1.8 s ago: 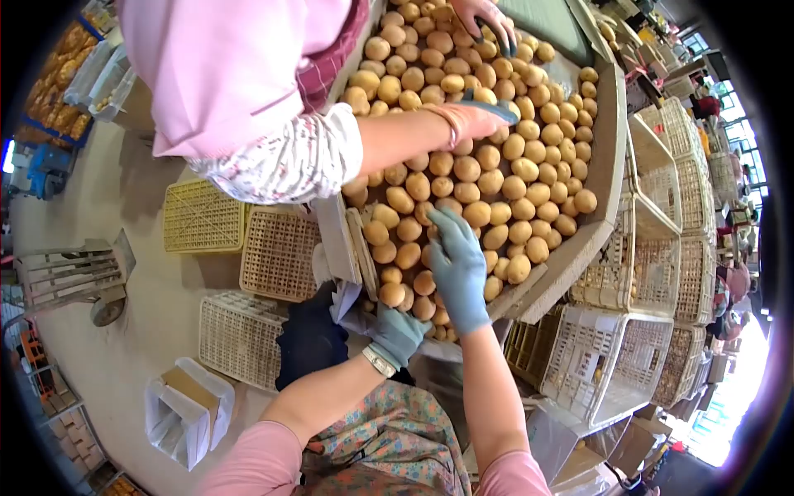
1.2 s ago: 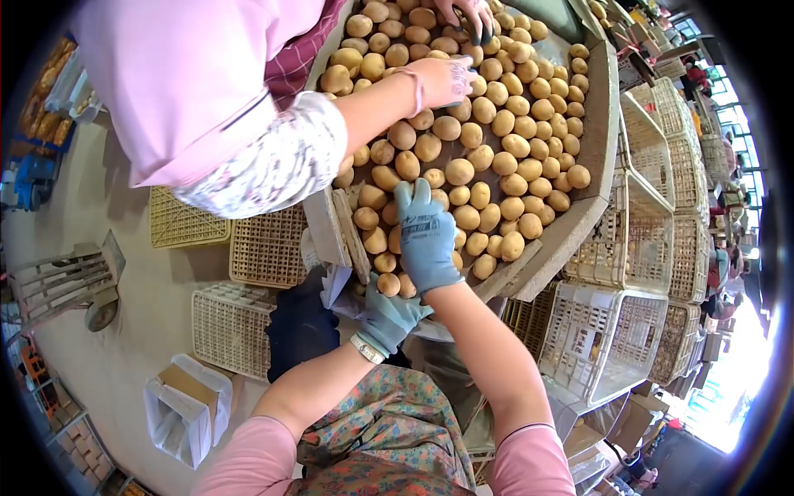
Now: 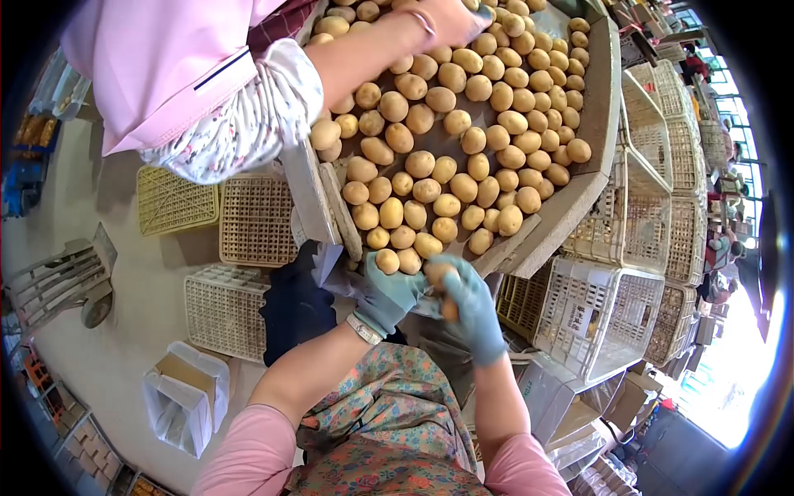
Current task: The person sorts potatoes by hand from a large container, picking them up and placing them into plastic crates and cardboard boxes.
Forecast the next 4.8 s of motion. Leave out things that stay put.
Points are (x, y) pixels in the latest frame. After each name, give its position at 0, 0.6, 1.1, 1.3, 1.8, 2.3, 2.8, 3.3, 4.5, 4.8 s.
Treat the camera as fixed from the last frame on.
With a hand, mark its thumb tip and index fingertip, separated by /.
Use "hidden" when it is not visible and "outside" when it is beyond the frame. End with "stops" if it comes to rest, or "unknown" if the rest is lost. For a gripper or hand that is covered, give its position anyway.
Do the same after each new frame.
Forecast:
large blemished potato: hidden hidden (443, 199) (443, 199) (443, 199) (443, 199) (443, 199) (443, 199) (445, 246) (458, 256)
left hand: (437, 285)/(422, 248) (384, 243)/(416, 231) (405, 250)/(425, 229) (381, 241)/(424, 227) (410, 263)/(421, 243) (375, 247)/(414, 242) (381, 242)/(419, 236) (373, 243)/(408, 235) (382, 245)/(419, 230) (392, 256)/(420, 251)
right hand: (439, 279)/(437, 261) (413, 286)/(414, 262) (486, 256)/(480, 237) (476, 281)/(483, 260) (431, 270)/(460, 251) (404, 276)/(417, 249) (595, 405)/(607, 390) (431, 250)/(433, 228) (464, 251)/(443, 225) (486, 263)/(446, 240)

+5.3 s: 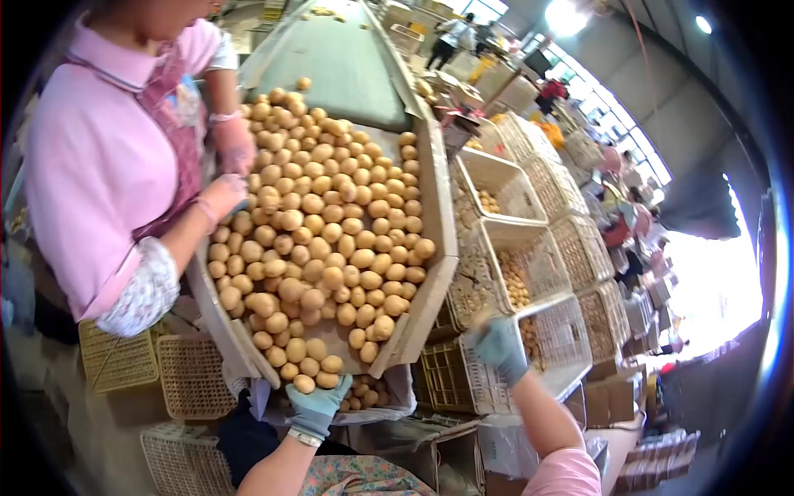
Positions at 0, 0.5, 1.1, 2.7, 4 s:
left hand: (297, 369)/(321, 354) (294, 389)/(308, 362) (285, 376)/(310, 362) (313, 384)/(322, 369) (284, 376)/(309, 358)
right hand: (485, 334)/(483, 330) (284, 387)/(265, 366) (296, 346)/(292, 323) (294, 384)/(288, 364) (319, 373)/(305, 352)

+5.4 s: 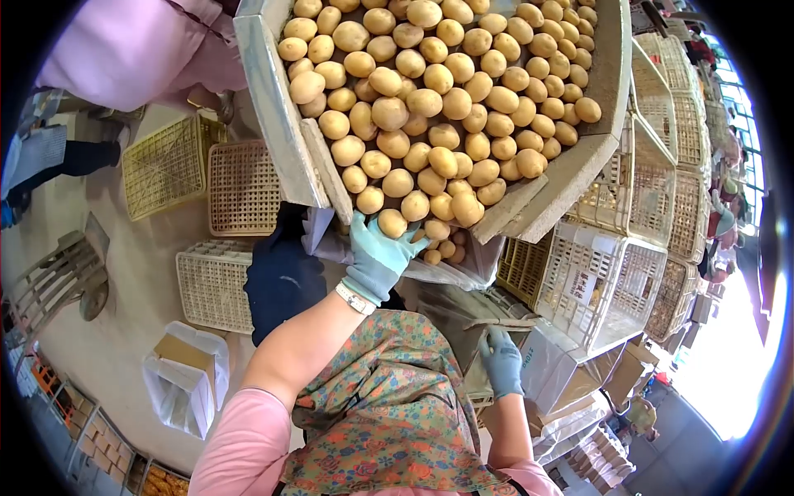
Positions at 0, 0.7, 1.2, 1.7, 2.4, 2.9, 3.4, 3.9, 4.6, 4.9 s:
round pale potato: (414, 206) (411, 206) (435, 250) (564, 357) hidden hidden hidden hidden hidden hidden
right hand: (482, 330)/(488, 318) (394, 214)/(423, 198) (468, 251)/(423, 226) (578, 357)/(569, 344) (376, 215)/(374, 177) (356, 212)/(351, 173) (379, 195)/(407, 160) (471, 208)/(481, 186) (387, 219)/(389, 188) (383, 231)/(382, 207)

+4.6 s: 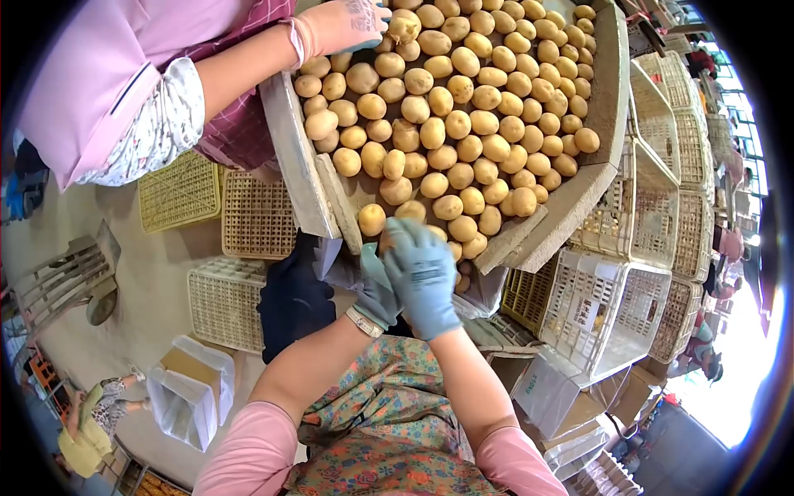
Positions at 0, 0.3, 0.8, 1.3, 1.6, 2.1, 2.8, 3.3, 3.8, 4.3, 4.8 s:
oval yellow potato: hidden (414, 220) (425, 270) (423, 282) (507, 354) hidden hidden hidden hidden hidden hidden
small tan potato: hidden hidden hidden hidden hidden (395, 235) (397, 241) (397, 252) (463, 322) hidden hidden
left hand: (375, 242)/(399, 229) (377, 233)/(406, 227) (380, 232)/(412, 234) (386, 232)/(427, 235) (383, 230)/(418, 221) (379, 232)/(411, 222) (382, 234)/(414, 221) (373, 240)/(396, 226) (369, 237)/(396, 221) (382, 243)/(401, 231) (371, 235)/(401, 221)
right hand: (394, 249)/(396, 221) (390, 261)/(390, 238) (440, 270)/(425, 253) (448, 271)/(415, 272) (499, 349)/(506, 340) (441, 233)/(452, 204) (428, 288)/(448, 262) (418, 280)/(416, 248) (460, 331)/(467, 312) (379, 204)/(387, 190) (566, 260)/(569, 255)

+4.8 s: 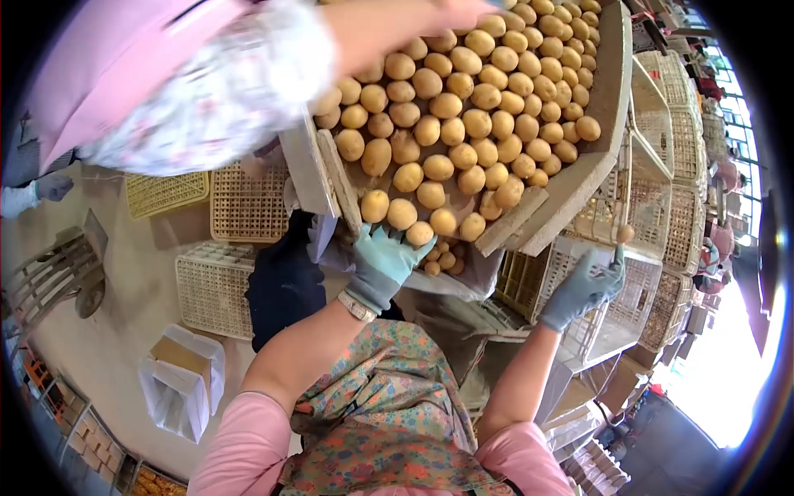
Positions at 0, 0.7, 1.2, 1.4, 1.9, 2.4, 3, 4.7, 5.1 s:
pair of yellow potatoes: hidden hidden (468, 323) (595, 376) (618, 219) hidden hidden hidden hidden
right hand: (566, 245)/(569, 240) (402, 171)/(404, 140) (483, 316)/(471, 299) (588, 365)/(588, 356) (620, 241)/(614, 233) (396, 235)/(391, 201) (401, 264)/(401, 244) (452, 210)/(471, 184) (411, 236)/(410, 198)

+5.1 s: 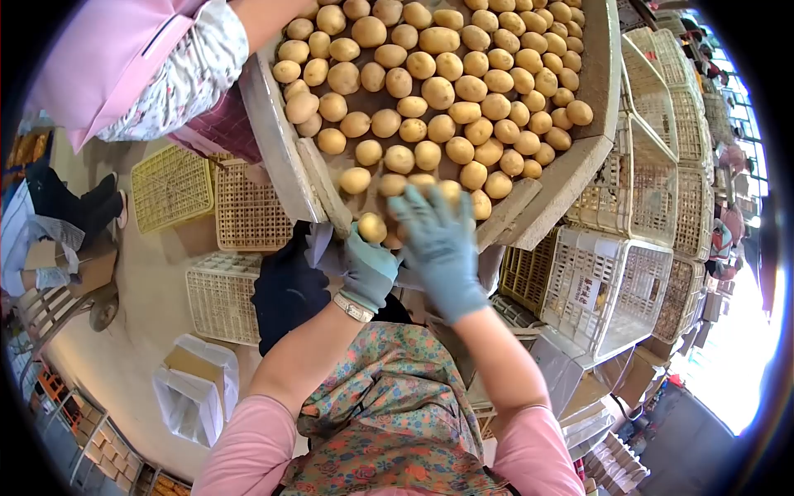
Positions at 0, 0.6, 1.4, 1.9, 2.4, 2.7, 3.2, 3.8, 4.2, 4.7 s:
left hand: (362, 218)/(389, 205) (360, 216)/(395, 200) (361, 226)/(377, 212) (412, 243)/(407, 225) (358, 218)/(391, 201) (399, 226)/(402, 203) (411, 235)/(408, 203) (356, 222)/(388, 202) (364, 200)/(400, 176) (359, 216)/(390, 197)
right hand: (401, 236)/(397, 198) (456, 180)/(487, 152) (425, 226)/(431, 199) (427, 231)/(427, 197) (411, 160)/(407, 144) (415, 240)/(420, 211) (484, 338)/(490, 325) (420, 221)/(424, 187) (360, 231)/(361, 197) (533, 217)/(545, 202)

